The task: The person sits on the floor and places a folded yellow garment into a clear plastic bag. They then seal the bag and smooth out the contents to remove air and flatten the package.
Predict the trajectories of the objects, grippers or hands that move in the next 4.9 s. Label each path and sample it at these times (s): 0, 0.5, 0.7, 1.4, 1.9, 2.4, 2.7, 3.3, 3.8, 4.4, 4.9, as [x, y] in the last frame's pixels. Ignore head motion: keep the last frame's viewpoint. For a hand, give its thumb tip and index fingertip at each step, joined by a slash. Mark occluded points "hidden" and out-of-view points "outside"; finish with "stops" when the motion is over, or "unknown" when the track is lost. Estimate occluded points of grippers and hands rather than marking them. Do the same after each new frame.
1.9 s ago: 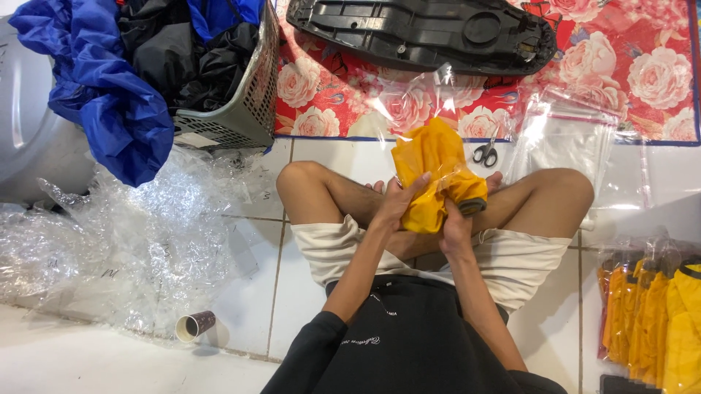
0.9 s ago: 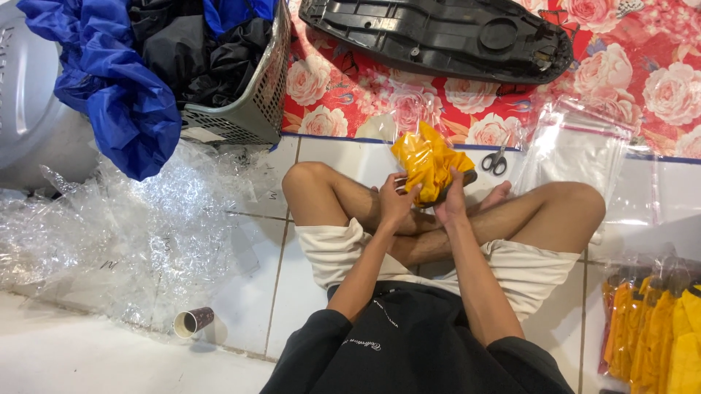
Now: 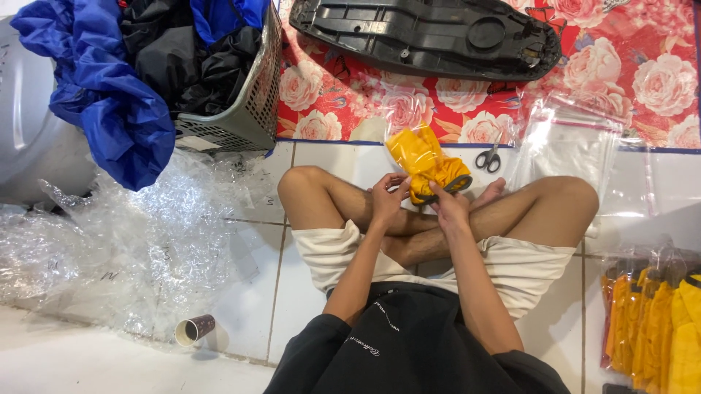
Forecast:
folded yellow garment with dark trim: [426, 163] [428, 154] [423, 155] [404, 157] [419, 143] [410, 162] [397, 159] [396, 150] [394, 147] [412, 145] [446, 144]
clear plastic bag: [419, 147] [421, 140] [416, 141] [404, 148] [417, 132] [408, 147] [395, 144] [392, 140] [389, 137] [407, 135] [447, 133]
left hand: [410, 177]/[406, 174] [408, 186]/[407, 177] [410, 185]/[404, 173] [409, 166]/[413, 166] [430, 177]/[430, 174] [404, 136]/[385, 146] [395, 146]/[384, 145] [384, 151]/[379, 147] [382, 149]/[377, 142] [393, 170]/[390, 162] [407, 172]/[402, 164]
right hand: [427, 178]/[441, 181] [435, 172]/[440, 175] [425, 177]/[433, 173] [425, 180]/[424, 193] [427, 178]/[432, 170] [434, 176]/[430, 170] [424, 176]/[423, 167] [418, 166]/[420, 151] [398, 168]/[398, 176] [417, 165]/[418, 169] [437, 168]/[437, 174]

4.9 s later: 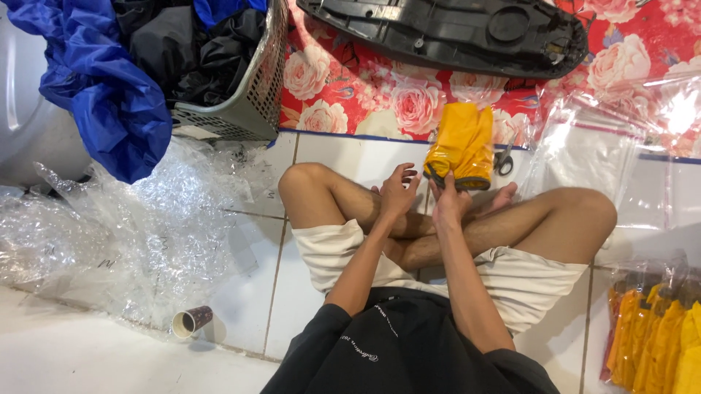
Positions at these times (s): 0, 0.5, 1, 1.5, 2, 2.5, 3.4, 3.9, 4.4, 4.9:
folded yellow garment with dark trim: [461, 146] [460, 145] [438, 144] [426, 142] [419, 141] [424, 146] [410, 139] [422, 146] [411, 158] [420, 151]
clear plastic bag: [463, 134] [462, 133] [434, 134] [423, 135] [418, 138] [422, 143] [410, 139] [422, 146] [411, 158] [420, 151]
left hand: [418, 174]/[414, 164] [417, 176]/[419, 172] [433, 181]/[427, 167] [438, 167]/[442, 160] [445, 177]/[451, 173] [414, 165]/[408, 155] [416, 147]/[404, 140] [434, 166]/[426, 162] [403, 143]/[391, 155] [423, 157]/[407, 143]
right hand: [450, 170]/[449, 176] [451, 170]/[452, 173] [441, 175]/[449, 176] [453, 166]/[441, 171] [440, 184]/[444, 178] [450, 168]/[452, 165] [430, 164]/[433, 158] [421, 169]/[425, 176] [421, 189]/[429, 191] [471, 172]/[480, 161]

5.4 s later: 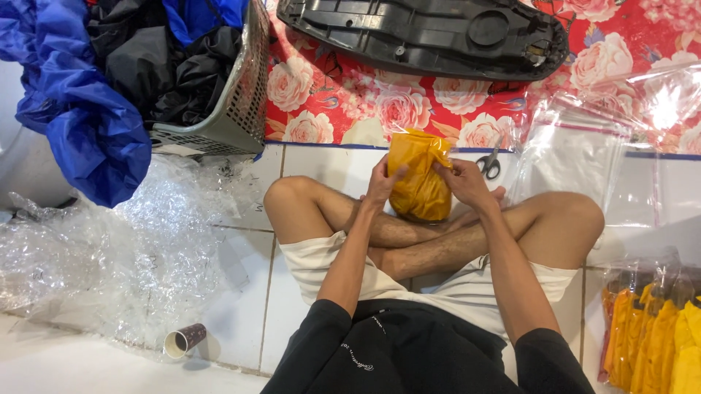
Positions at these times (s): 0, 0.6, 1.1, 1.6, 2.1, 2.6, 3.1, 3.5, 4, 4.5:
folded yellow garment with dark trim: [419, 175] [426, 179] [425, 182] [423, 182] [420, 178] [416, 121] [416, 133] [437, 166] [433, 162] [414, 141]
clear plastic bag: [419, 175] [426, 179] [425, 182] [423, 182] [420, 178] [418, 129] [419, 139] [437, 170] [433, 164] [414, 141]
left hand: [412, 165]/[406, 155] [416, 171]/[414, 169] [421, 178]/[411, 155] [418, 171]/[406, 162] [402, 178]/[390, 184] [403, 177]/[389, 155] [398, 177]/[394, 165] [397, 186]/[396, 183] [382, 167]/[376, 180] [364, 138]/[363, 138]
right hand: [436, 165]/[436, 173] [444, 155]/[453, 159] [436, 169]/[441, 152] [429, 182]/[441, 158] [433, 222]/[453, 214] [444, 177]/[459, 154] [449, 167]/[452, 159] [482, 174]/[481, 181] [496, 162]/[491, 167] [471, 121]/[465, 107]

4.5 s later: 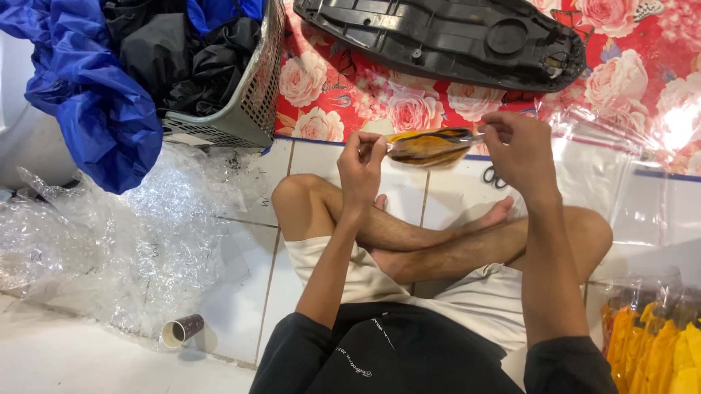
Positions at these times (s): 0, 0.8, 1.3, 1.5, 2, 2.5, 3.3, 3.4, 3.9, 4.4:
folded yellow garment with dark trim: [430, 147] [415, 149] [421, 169] [420, 173] [421, 175] [416, 178] [417, 146] stops
clear plastic bag: [430, 147] [421, 153] [429, 171] [428, 175] [429, 178] [421, 178] [424, 153] stops
left hand: [381, 140]/[380, 141] [403, 161]/[400, 152] [415, 178]/[416, 148] [417, 178]/[407, 149] [415, 172]/[410, 148] [381, 149]/[388, 138] [389, 151]/[393, 137] [417, 177]/[427, 149] [425, 203]/[443, 195] [424, 203]/[431, 199]
right hand: [489, 131]/[483, 117] [461, 184]/[467, 188] [418, 173]/[436, 153] [419, 175]/[435, 155] [418, 172]/[435, 153] [442, 173]/[439, 157] [465, 171]/[470, 169] [479, 168]/[496, 150] [474, 165]/[485, 155] [482, 165]/[481, 164]

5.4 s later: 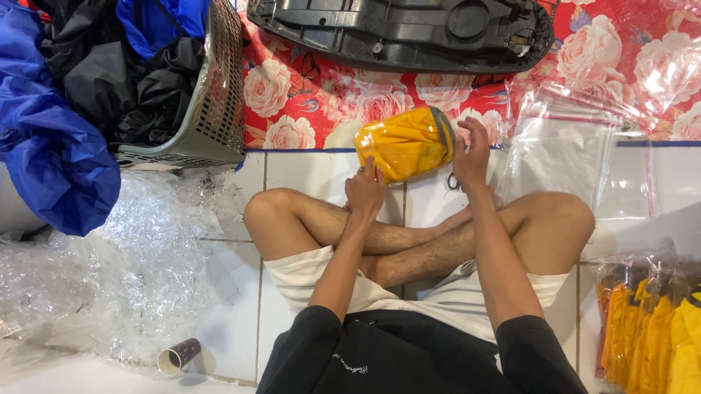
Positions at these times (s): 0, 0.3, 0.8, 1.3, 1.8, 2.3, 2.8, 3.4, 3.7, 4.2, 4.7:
left hand: [378, 168]/[372, 159] [389, 157]/[386, 140] [398, 153]/[388, 130] [398, 154]/[375, 132] [399, 154]/[378, 132] [408, 169]/[404, 138] [415, 167]/[408, 135] [419, 182]/[408, 135] [420, 187]/[408, 135] [402, 153]/[409, 131] [372, 149]/[347, 135]
right hand: [460, 138]/[458, 123] [423, 145]/[424, 127] [400, 144]/[403, 116] [400, 147]/[402, 119] [399, 145]/[403, 118] [402, 148]/[405, 121] [416, 139]/[412, 118] [416, 142]/[417, 116] [416, 142]/[417, 118] [428, 135]/[430, 105] [451, 139]/[469, 130]

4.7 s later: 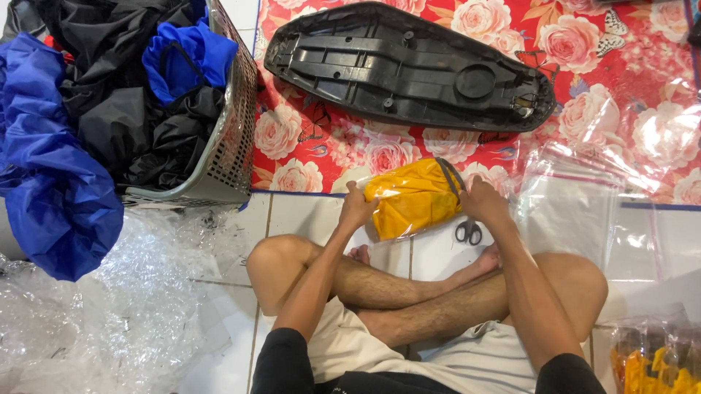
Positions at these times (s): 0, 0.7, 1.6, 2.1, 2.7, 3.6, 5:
folded yellow garment with dark trim: [414, 198] [411, 199] [413, 193] [423, 175] [382, 212] [399, 203] [399, 206]
clear plastic bag: [417, 197] [415, 199] [418, 191] [425, 178] [384, 207] [400, 199] [399, 202]
left hand: [377, 199]/[353, 183] [377, 184]/[364, 176] [382, 180]/[367, 165] [403, 187]/[385, 131] [384, 174]/[378, 176] [370, 161]/[367, 159] [364, 159]/[364, 157]
right hand: [456, 194]/[472, 185] [450, 194]/[475, 181] [456, 179]/[461, 173] [449, 191]/[442, 186] [454, 175]/[465, 151] [446, 169]/[445, 161] [444, 169]/[445, 162]

